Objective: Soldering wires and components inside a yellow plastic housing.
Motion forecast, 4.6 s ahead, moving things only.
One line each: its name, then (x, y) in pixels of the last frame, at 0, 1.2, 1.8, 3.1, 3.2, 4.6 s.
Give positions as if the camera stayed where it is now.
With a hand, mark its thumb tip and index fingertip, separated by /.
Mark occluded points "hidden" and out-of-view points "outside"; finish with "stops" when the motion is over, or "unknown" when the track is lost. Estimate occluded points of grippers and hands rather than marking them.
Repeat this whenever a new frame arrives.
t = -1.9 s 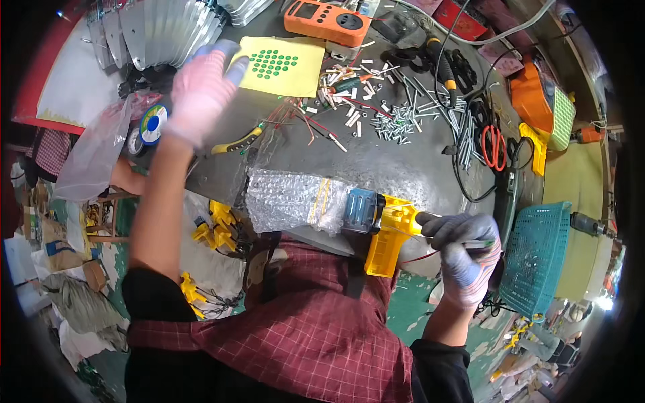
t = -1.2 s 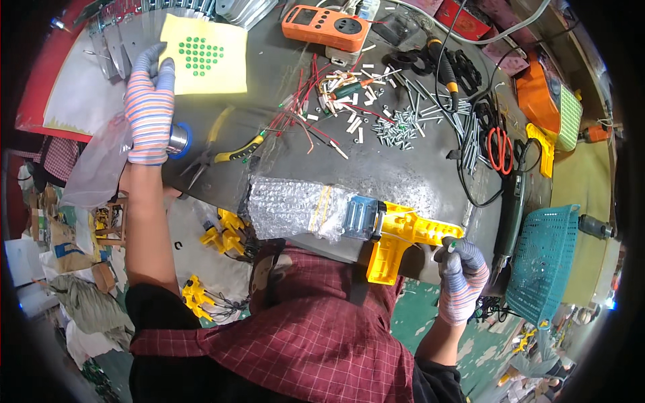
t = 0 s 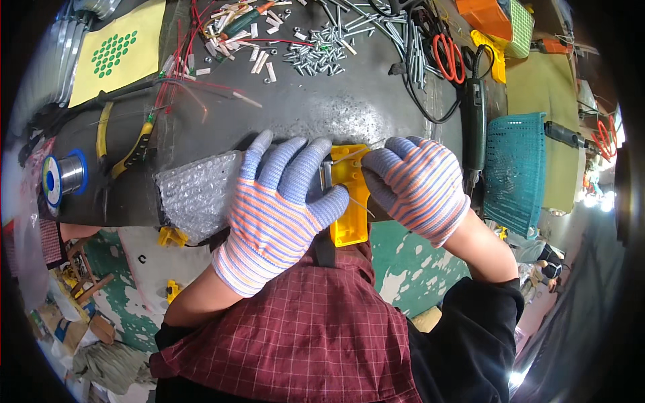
yellow tool housing with bubble-wrapped metal plate: (324, 183) (326, 174) (356, 190) (356, 190) (356, 190) (329, 179)
red indicator light with red and black wires: hidden hidden (456, 44) (402, 79) (404, 80) (376, 161)
left hand: (326, 199)/(334, 188) (319, 208)/(326, 187) (447, 95)/(462, 80) (370, 142)/(363, 93) (370, 141)/(360, 91) (327, 203)/(335, 189)
right hand: (372, 176)/(380, 165) (484, 85)/(487, 91) (476, 61)/(422, 24) (432, 50)/(415, 40) (434, 50)/(415, 41) (379, 186)/(380, 172)

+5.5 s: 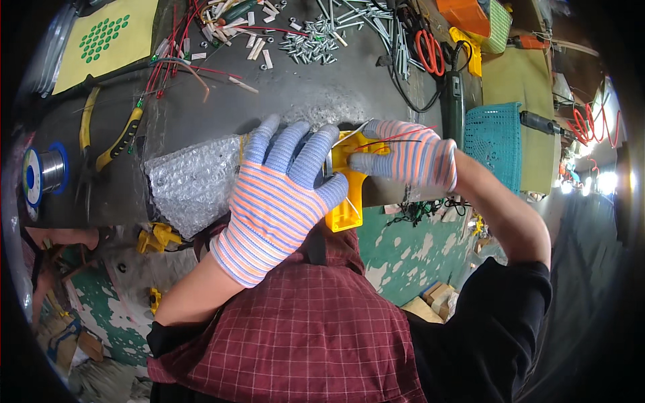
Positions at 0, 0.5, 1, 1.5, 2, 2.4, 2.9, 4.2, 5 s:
yellow tool housing with bubble-wrapped metal plate: (331, 166) (326, 162) (317, 157) (331, 168) (337, 164) (337, 170) (338, 155) (328, 167) (328, 167)
red indicator light with red and black wires: (371, 143) (372, 142) (373, 140) (374, 139) (377, 146) (372, 140) (360, 153) (361, 114) (363, 128)
left hand: (327, 188)/(336, 177) (324, 188)/(334, 174) (317, 184)/(326, 171) (341, 140)/(340, 126) (342, 148)/(343, 133) (348, 150)/(349, 134) (343, 167)/(347, 154) (325, 134)/(332, 117) (332, 170)/(327, 148)
right hand: (354, 163)/(360, 149) (349, 156)/(358, 160) (351, 149)/(361, 143) (396, 158)/(401, 147) (403, 167)/(414, 155) (403, 160)/(418, 143) (398, 138)/(411, 124) (364, 138)/(363, 134) (364, 146)/(361, 139)

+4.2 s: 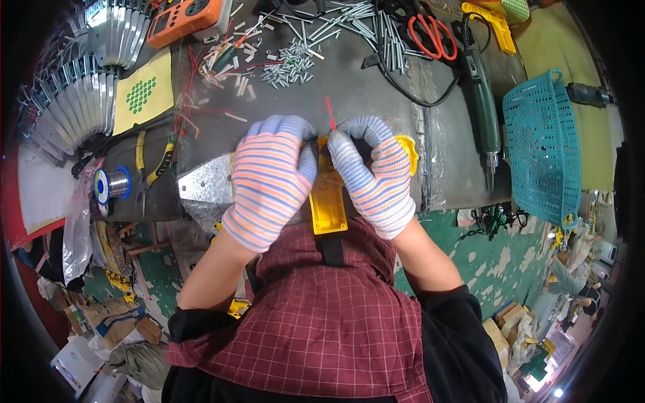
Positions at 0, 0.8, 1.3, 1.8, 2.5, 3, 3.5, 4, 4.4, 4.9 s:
red indicator light with red and black wires: (332, 121) (332, 135) (327, 136) (333, 134) (315, 134) (315, 132) (329, 146) (327, 144) (325, 142) (334, 135)
left hand: (304, 146)/(305, 130) (278, 177)/(272, 159) (318, 143)/(315, 131) (302, 152)/(301, 136) (303, 142)/(302, 138) (308, 140)/(308, 134) (315, 143)/(316, 134) (321, 163)/(319, 149) (318, 148)/(313, 137) (325, 146)/(316, 137)
right hand: (333, 144)/(336, 140) (333, 151)/(335, 146) (332, 157)/(330, 150) (337, 152)/(336, 146) (321, 155)/(321, 150) (318, 155)/(320, 147) (350, 144)/(349, 126) (351, 166)/(356, 160) (350, 146)/(344, 128) (355, 139)/(338, 102)

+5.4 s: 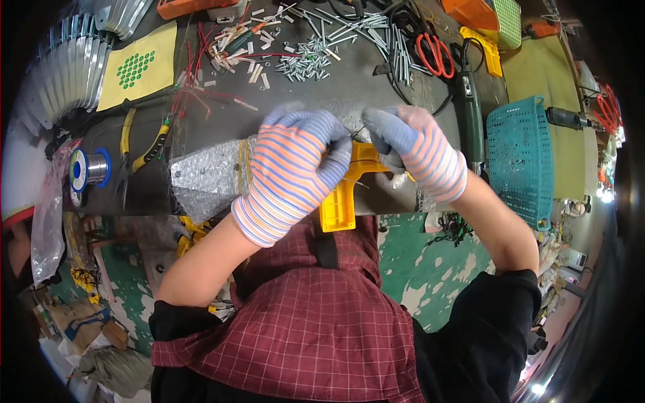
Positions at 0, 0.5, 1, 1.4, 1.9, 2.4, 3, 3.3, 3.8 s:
red indicator light with red and black wires: (356, 133) (356, 133) (364, 135) (371, 136) (355, 145) (346, 152) (334, 142) (337, 148) (341, 143)
small white insulating sleeve: hidden hidden hidden hidden hidden hidden (334, 138) (353, 134) (357, 136)
left hand: (336, 146)/(337, 135) (336, 141)/(335, 135) (342, 151)/(344, 138) (352, 162)/(346, 152) (341, 177)/(337, 164) (329, 158)/(324, 145) (325, 143)/(317, 137) (330, 147)/(324, 139) (323, 150)/(325, 142)
right hand: (371, 130)/(372, 137) (367, 138)/(367, 142) (358, 145)/(358, 137) (287, 68)/(289, 57) (254, 49)/(272, 36) (370, 128)/(370, 109) (344, 154)/(342, 138) (362, 145)/(361, 136) (365, 144)/(367, 138)

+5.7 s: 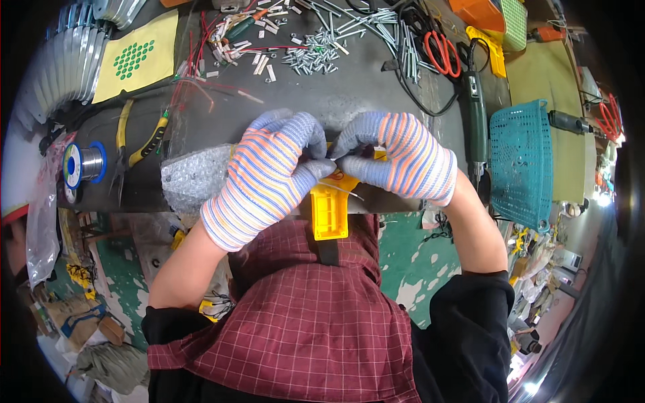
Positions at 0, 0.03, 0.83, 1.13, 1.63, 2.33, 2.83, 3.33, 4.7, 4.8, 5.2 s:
yellow tool housing with bubble-wrapped metal plate: (321, 189) (321, 189) (321, 189) (321, 189) (321, 189) (311, 167) (288, 168) stops
red indicator light with red and black wires: (337, 169) (337, 168) (339, 163) (340, 161) (326, 158) (332, 159) stops
small white insulating sleeve: (333, 159) (334, 157) (335, 155) (335, 155) hidden hidden (340, 148) stops
teal plastic basket: (520, 164) (520, 164) (520, 164) (520, 164) (527, 158) (523, 153) stops
bundled black power cord: (71, 116) (71, 116) (71, 116) (71, 116) (71, 116) (71, 116) (71, 116) (61, 124) hidden hidden (477, 189)
left hand: (323, 167)/(315, 148) (322, 167)/(314, 149) (315, 169)/(315, 159) (302, 166)/(307, 157) (285, 154)/(280, 149) (320, 170)/(318, 137) (66, 163)/(59, 152) (107, 114)/(108, 99) unknown
right hand: (348, 164)/(343, 152) (347, 167)/(342, 153) (348, 160)/(355, 143) (530, 198)/(550, 196) (510, 197)/(525, 199) (523, 202)/(533, 200) (533, 192)/(550, 186) (490, 176)/(503, 165) (468, 201)/(474, 191) (464, 214)/(451, 181) (486, 164)/(479, 136)

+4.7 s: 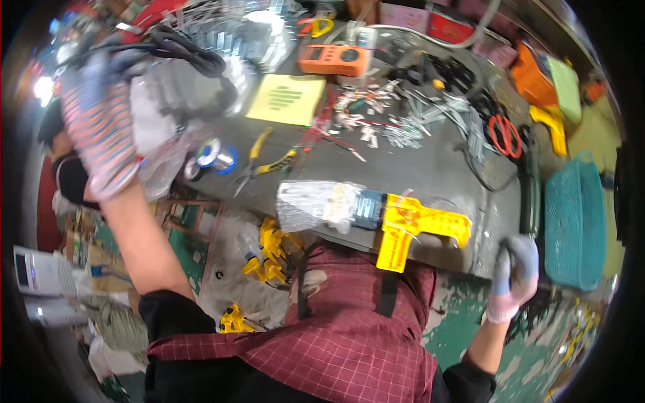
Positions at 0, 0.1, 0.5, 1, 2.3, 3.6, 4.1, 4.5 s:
bundled black power cord: (176, 50) (209, 40) (508, 237) (505, 223) (487, 234) (497, 239) stops
left hand: (121, 62)/(117, 43) (106, 77)/(122, 34) (441, 243)/(450, 216) (448, 287)/(455, 288) (370, 267)/(370, 264) (389, 251)/(388, 237) (392, 262)/(399, 249) (389, 259)/(401, 245)
right hand: (502, 251)/(506, 240) (486, 248)/(478, 223) (521, 219)/(518, 196) (479, 253)/(475, 242) (397, 278)/(400, 269) (425, 260)/(430, 256) (416, 261)/(418, 255) (427, 262)/(429, 255)

